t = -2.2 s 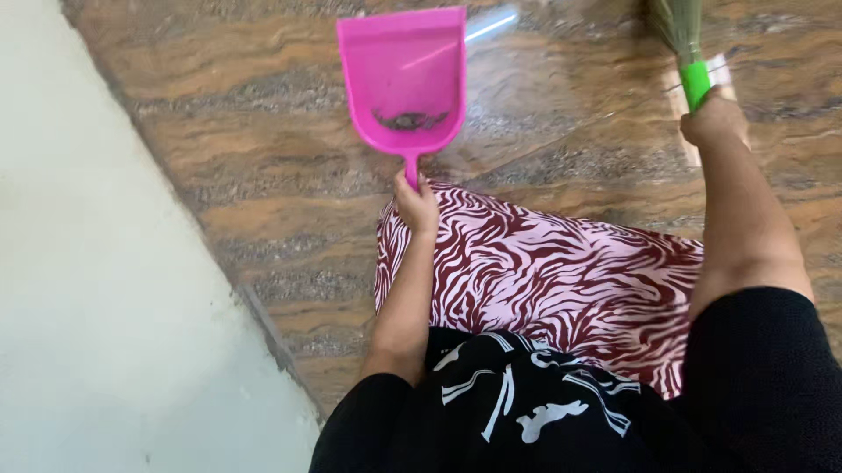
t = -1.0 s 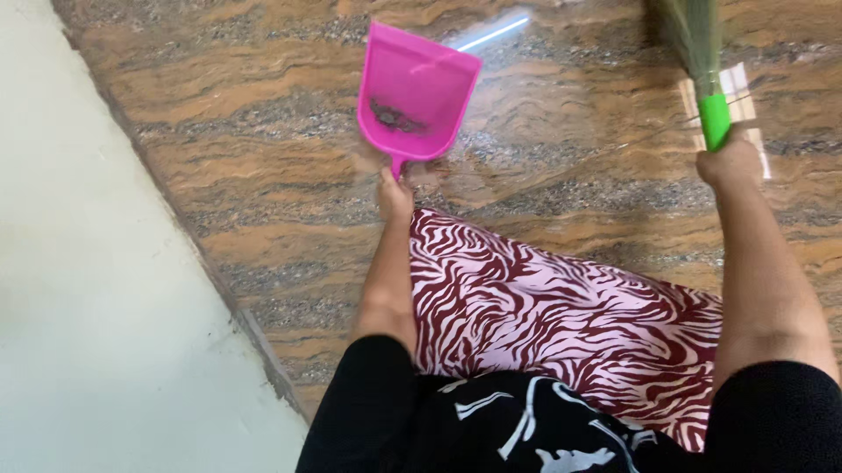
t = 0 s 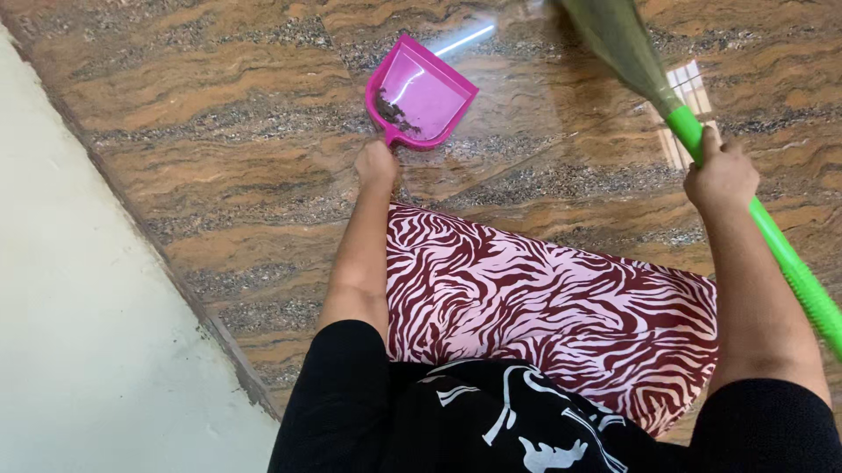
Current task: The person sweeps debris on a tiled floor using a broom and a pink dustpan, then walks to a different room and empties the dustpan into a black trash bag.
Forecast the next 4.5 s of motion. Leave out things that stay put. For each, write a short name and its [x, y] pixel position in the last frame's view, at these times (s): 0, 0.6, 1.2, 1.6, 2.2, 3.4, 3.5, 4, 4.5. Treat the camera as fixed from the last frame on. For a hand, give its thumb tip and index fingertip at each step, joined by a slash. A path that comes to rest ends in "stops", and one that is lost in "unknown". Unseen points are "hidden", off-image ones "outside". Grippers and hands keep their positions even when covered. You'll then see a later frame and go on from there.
pink dustpan: [420, 95] [420, 90] [412, 94] [402, 98] [382, 102] [329, 99] [330, 99] [326, 97] [309, 98]
grass broom with green handle: [683, 125] [688, 207] [667, 215] [628, 216] [667, 111] [618, 55] [595, 57] [562, 160] [512, 56]
left hand: [388, 157]/[385, 151] [391, 147]/[386, 138] [381, 154]/[377, 141] [373, 160]/[372, 153] [357, 162]/[352, 160] [316, 152]/[305, 154] [314, 149]/[305, 151] [315, 149]/[306, 148] [302, 156]/[289, 149]
right hand: [697, 168]/[710, 129] [711, 260]/[729, 225] [688, 267]/[710, 229] [655, 265]/[669, 223] [670, 160]/[695, 122] [627, 101]/[642, 61] [610, 104]/[621, 61] [589, 209]/[598, 164] [542, 90]/[537, 57]

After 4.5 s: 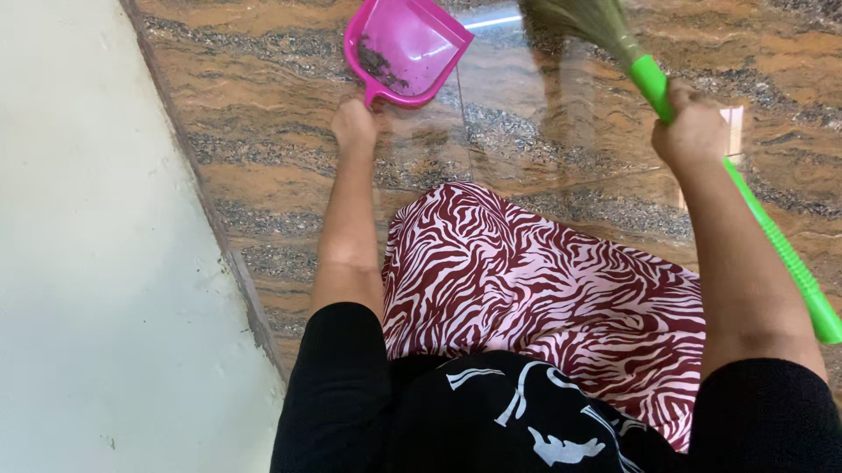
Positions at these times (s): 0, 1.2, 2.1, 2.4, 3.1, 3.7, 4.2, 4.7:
pink dustpan: [405, 50] [496, 138] [527, 149] [529, 149] [466, 100] [398, 101] [436, 105] [433, 97]
grass broom with green handle: [647, 76] [743, 326] [745, 396] [701, 408] [767, 385] [648, 278] [703, 205] [664, 248]
left hand: [378, 112]/[366, 100] [433, 171]/[433, 164] [464, 178]/[465, 171] [467, 180]/[472, 166] [419, 162]/[419, 147] [393, 186]/[382, 166] [433, 211]/[422, 194] [438, 204]/[428, 189]
right hand: [665, 123]/[676, 87] [736, 379]/[768, 348] [747, 457]/[777, 430] outside/[737, 453] [756, 444]/[796, 430] [674, 310]/[674, 285] [695, 238]/[717, 215] [693, 273]/[682, 247]

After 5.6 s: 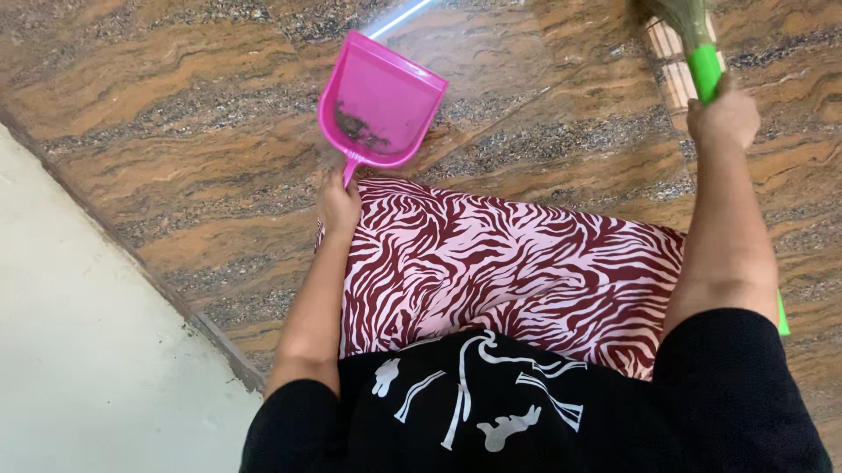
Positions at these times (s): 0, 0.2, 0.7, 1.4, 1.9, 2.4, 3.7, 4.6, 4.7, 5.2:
pink dustpan: [382, 102] [378, 87] [381, 49] [369, 58] [331, 71] [335, 67] [218, 135] [234, 139] [238, 127] [255, 85]
grass broom with green handle: [704, 68] [674, 47] [671, 138] [685, 140] outside [616, 139] [698, 200] [718, 247] [704, 251] [659, 284]
left hand: [351, 180]/[341, 162] [353, 156]/[345, 146] [352, 110]/[351, 102] [348, 123]/[341, 111] [319, 130]/[308, 130] [327, 123]/[318, 123] [265, 222]/[247, 211] [287, 241]/[272, 235] [294, 223]/[279, 216] [302, 151]/[283, 142]
right hand: [691, 107]/[724, 79] [668, 90]/[696, 46] [685, 192]/[713, 156] [693, 199]/[726, 161] [644, 55]/[661, 9] [646, 194]/[659, 146] [677, 255]/[686, 246] [666, 292]/[674, 289] [656, 307]/[666, 301] [624, 359]/[631, 339]

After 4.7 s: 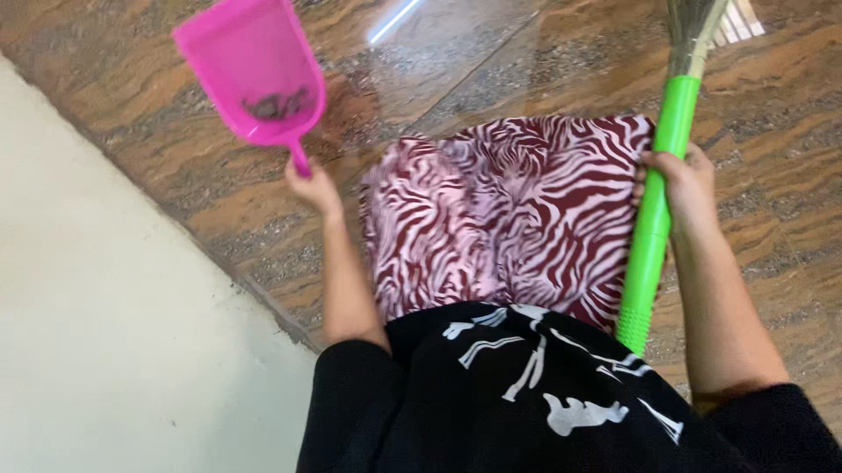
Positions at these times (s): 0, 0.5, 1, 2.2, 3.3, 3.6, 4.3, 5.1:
pink dustpan: [254, 70] [262, 23] outside hidden hidden hidden hidden hidden
grass broom with green handle: [680, 89] [641, 130] [603, 142] outside hidden hidden hidden hidden
left hand: [311, 158]/[298, 153] [309, 83]/[292, 76] [356, 93]/[337, 89] unknown
right hand: [643, 158]/[653, 152] [616, 208]/[622, 192] [603, 216]/[613, 204] outside unknown

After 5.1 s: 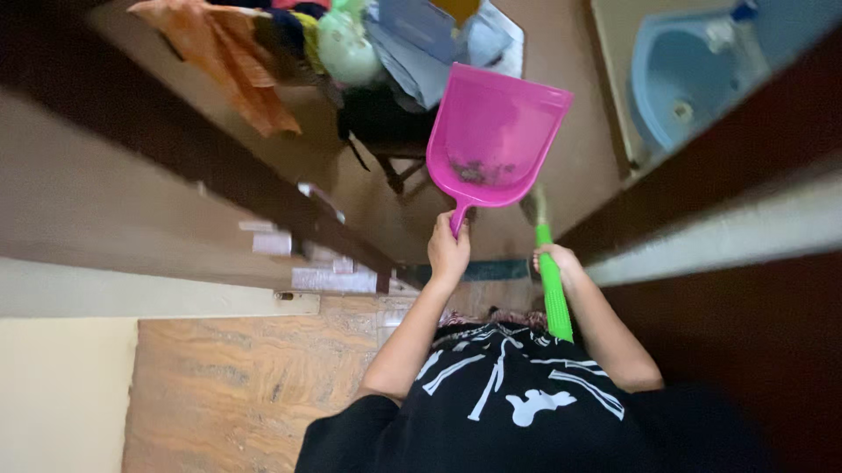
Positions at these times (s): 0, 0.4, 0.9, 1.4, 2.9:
pink dustpan: [495, 137] [447, 60] [322, 32] outside outside
grass broom with green handle: [543, 239] [563, 133] outside outside outside
left hand: [465, 222]/[456, 213] [442, 155]/[432, 151] [367, 104]/[355, 104] [326, 15]/[314, 17] outside
right hand: [534, 243]/[532, 247] [552, 128]/[551, 132] outside outside outside

